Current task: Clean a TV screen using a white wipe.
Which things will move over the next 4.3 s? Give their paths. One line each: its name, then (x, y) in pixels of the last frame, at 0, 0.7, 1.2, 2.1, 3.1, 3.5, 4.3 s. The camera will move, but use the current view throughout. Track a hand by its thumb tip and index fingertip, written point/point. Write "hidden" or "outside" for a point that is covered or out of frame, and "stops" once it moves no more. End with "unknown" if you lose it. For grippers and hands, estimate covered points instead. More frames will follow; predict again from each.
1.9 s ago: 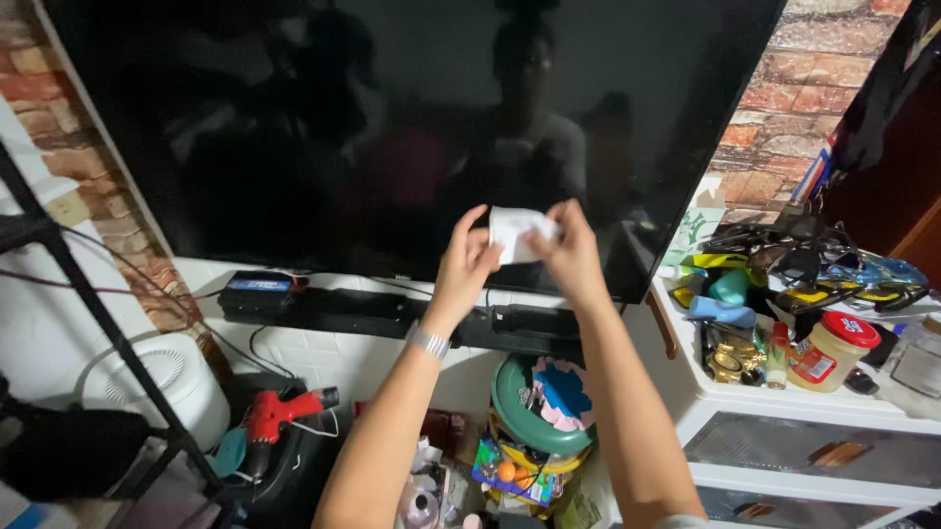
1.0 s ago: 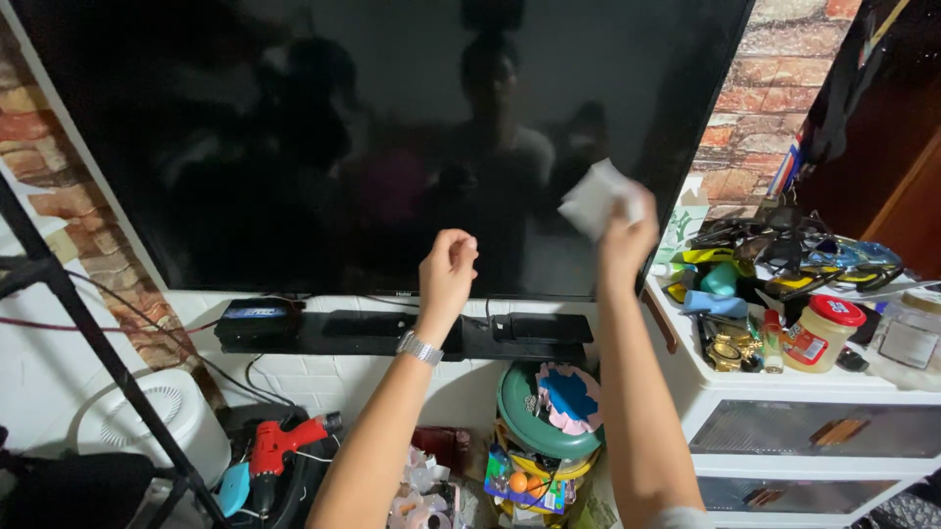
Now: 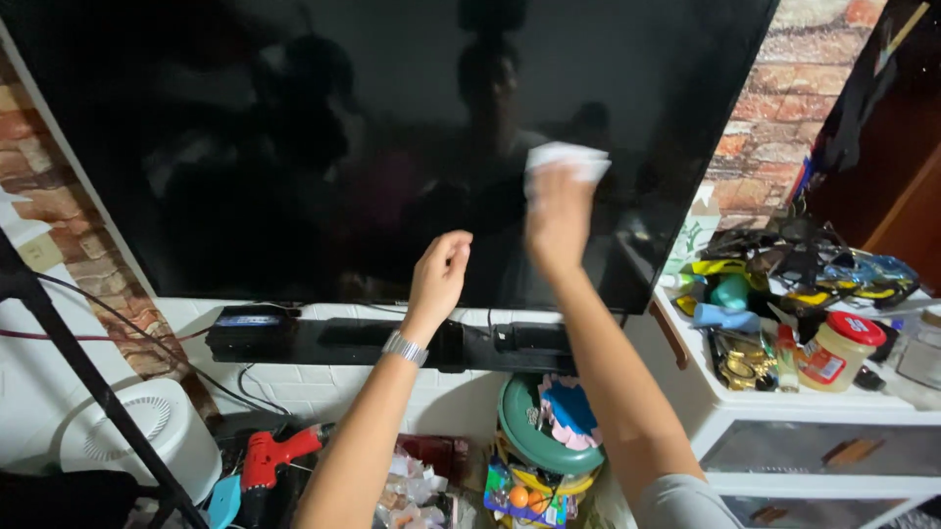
white wipe: (566, 168) (496, 250) (473, 139) (631, 155) (654, 148) (674, 139) (690, 112)
left hand: (466, 246)/(467, 239) (486, 249)/(476, 234) (477, 164)/(467, 134) (627, 191)/(651, 152) (659, 187)/(678, 152) (678, 172)/(700, 131) (699, 146)/(725, 102)
right hand: (534, 201)/(545, 163) (533, 249)/(517, 244) (531, 358)/(517, 366) (587, 393)/(568, 405) (601, 450)/(584, 459) (584, 457)/(568, 466) (583, 459)/(570, 466)

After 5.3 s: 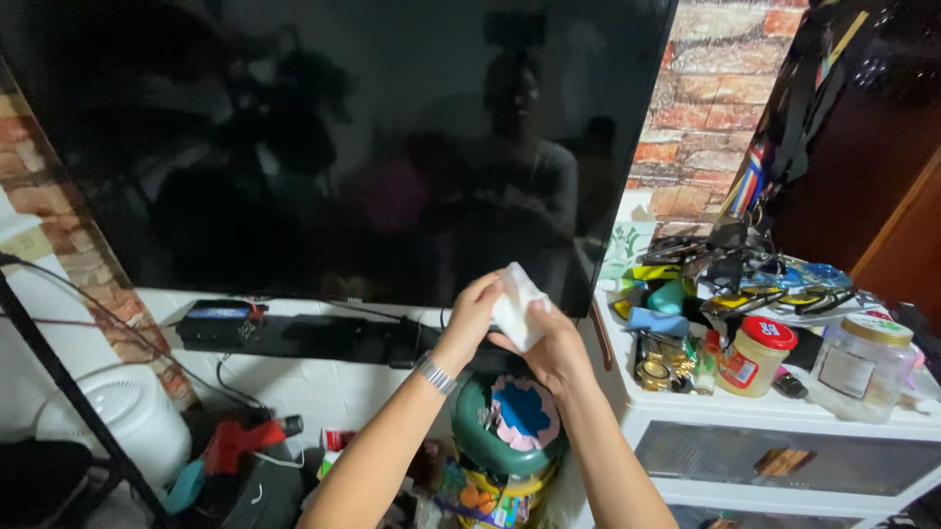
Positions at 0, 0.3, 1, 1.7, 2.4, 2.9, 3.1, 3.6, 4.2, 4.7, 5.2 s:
white wipe: (518, 306) (621, 149) (627, 38) (665, 23) (589, 114) (495, 193) (518, 239) (533, 288) (572, 203) (513, 275) (503, 295)
left hand: (504, 284)/(515, 287) (401, 279)/(401, 260) (349, 279)/(321, 239) (348, 282)/(327, 243) (344, 283)/(322, 243) (347, 281)/(327, 242) (345, 278)/(321, 240) (342, 276)/(325, 242) stops
right hand: (539, 297)/(523, 279) (604, 171)/(625, 145) (594, 60)/(626, 26) (618, 37)/(656, 0) (544, 126)/(569, 97) (477, 220)/(488, 187) (487, 247)/(520, 230) (503, 285)/(526, 270) (550, 213)/(572, 197) (498, 287)/(509, 265) (489, 309)/(497, 285)

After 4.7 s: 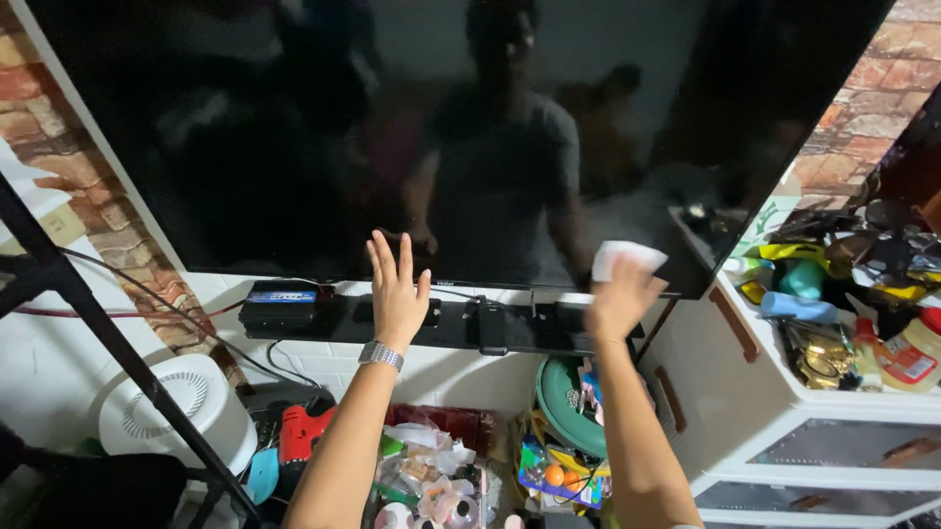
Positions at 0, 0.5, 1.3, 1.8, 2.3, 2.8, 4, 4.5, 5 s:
white wipe: (626, 263) (607, 284) (582, 259) (831, 74) (676, 265) (605, 127) (490, 277) (643, 76) (536, 200)
right hand: (607, 276)/(621, 251) (589, 300)/(601, 273) (563, 276)/(579, 247) (777, 99)/(822, 69) (643, 268)/(676, 256) (574, 162)/(595, 124) (502, 296)/(473, 277) (612, 107)/(638, 64) (536, 225)/(521, 200)

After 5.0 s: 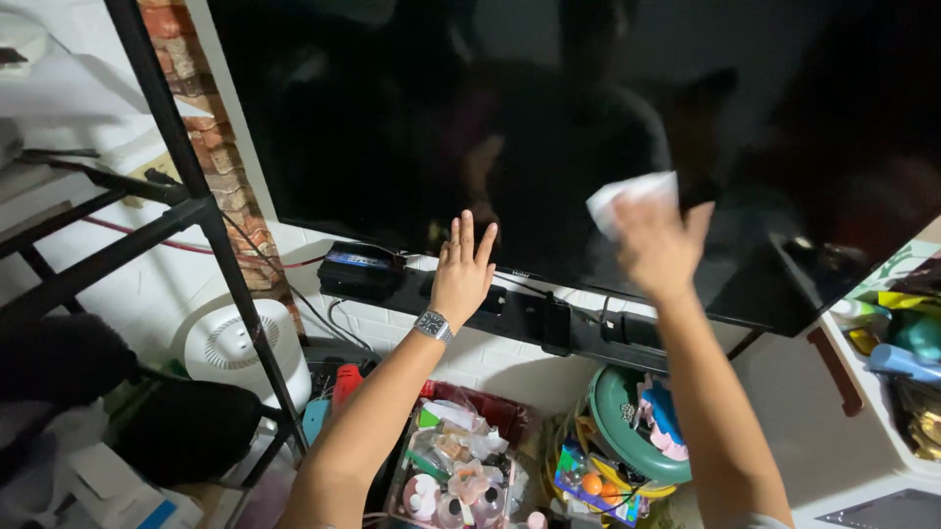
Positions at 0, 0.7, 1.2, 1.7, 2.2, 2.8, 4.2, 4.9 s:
white wipe: (634, 204) (610, 252) (674, 72) (838, 65) (765, 13) outside (861, 248) (732, 322)
left hand: (493, 264)/(491, 221) (491, 263)/(494, 224) (489, 267)/(494, 227) (487, 267)/(492, 228) (492, 268)/(493, 227) (487, 270)/(495, 229) (524, 256)/(506, 222) (692, 322)/(693, 319)
right hand: (627, 231)/(617, 202) (620, 267)/(596, 249) (639, 116)/(642, 64) (785, 99)/(826, 46) (680, 68)/outside outside (819, 255)/(868, 237) (754, 335)/(745, 319)

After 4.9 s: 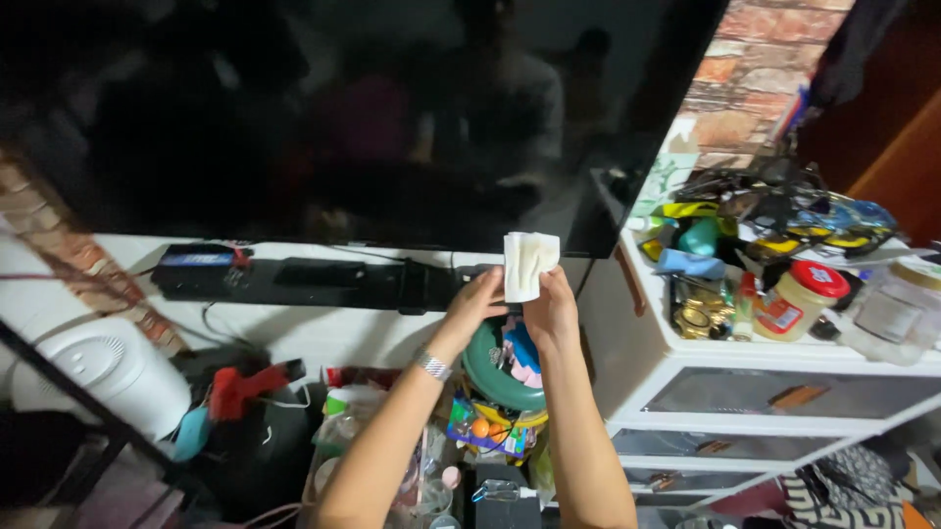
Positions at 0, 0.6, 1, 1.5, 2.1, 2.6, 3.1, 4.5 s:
white wipe: (529, 266) (326, 155) (401, 177) (201, 176) (138, 121) (171, 176) (336, 220) (419, 210)
left hand: (491, 273)/(504, 270) (353, 179)/(338, 172) (439, 216)/(412, 175) (261, 170)/(205, 159) (202, 128)/(142, 105) (233, 169)/(177, 158) (384, 236)/(351, 214) (467, 232)/(434, 203)
right hand: (545, 274)/(540, 261) (511, 298)/(502, 286) (532, 271)/(522, 264) (505, 260)/(490, 245) (501, 258)/(490, 242) (493, 257)/(481, 248) (505, 259)/(493, 264) (590, 267)/(560, 245)

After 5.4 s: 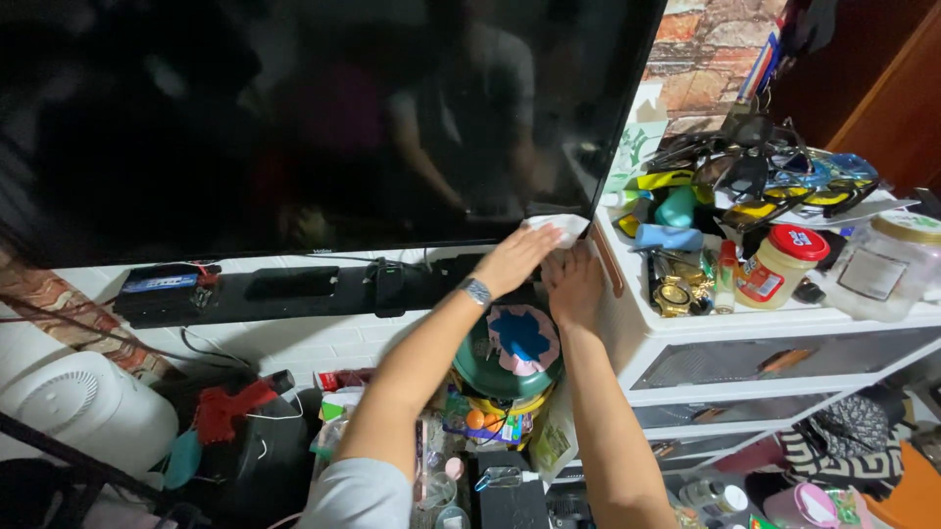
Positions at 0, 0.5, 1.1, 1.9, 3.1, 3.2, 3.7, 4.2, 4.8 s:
white wipe: (556, 229) (367, 227) (478, 225) (194, 240) (169, 71) (121, 66) (227, 27) outside outside
left hand: (536, 258)/(559, 231) (356, 258)/(379, 230) (495, 270)/(489, 226) (257, 218)/(206, 227) (266, 98)/(190, 56) (214, 71)/(132, 32) (310, 81)/(244, 27) outside outside
right hand: (597, 258)/(576, 239) (592, 256)/(577, 234) (590, 252)/(578, 226) (586, 257)/(574, 231) (575, 251)/(555, 237) (572, 250)/(554, 239) (565, 254)/(550, 240) (567, 260)/(554, 263) (582, 246)/(572, 239)

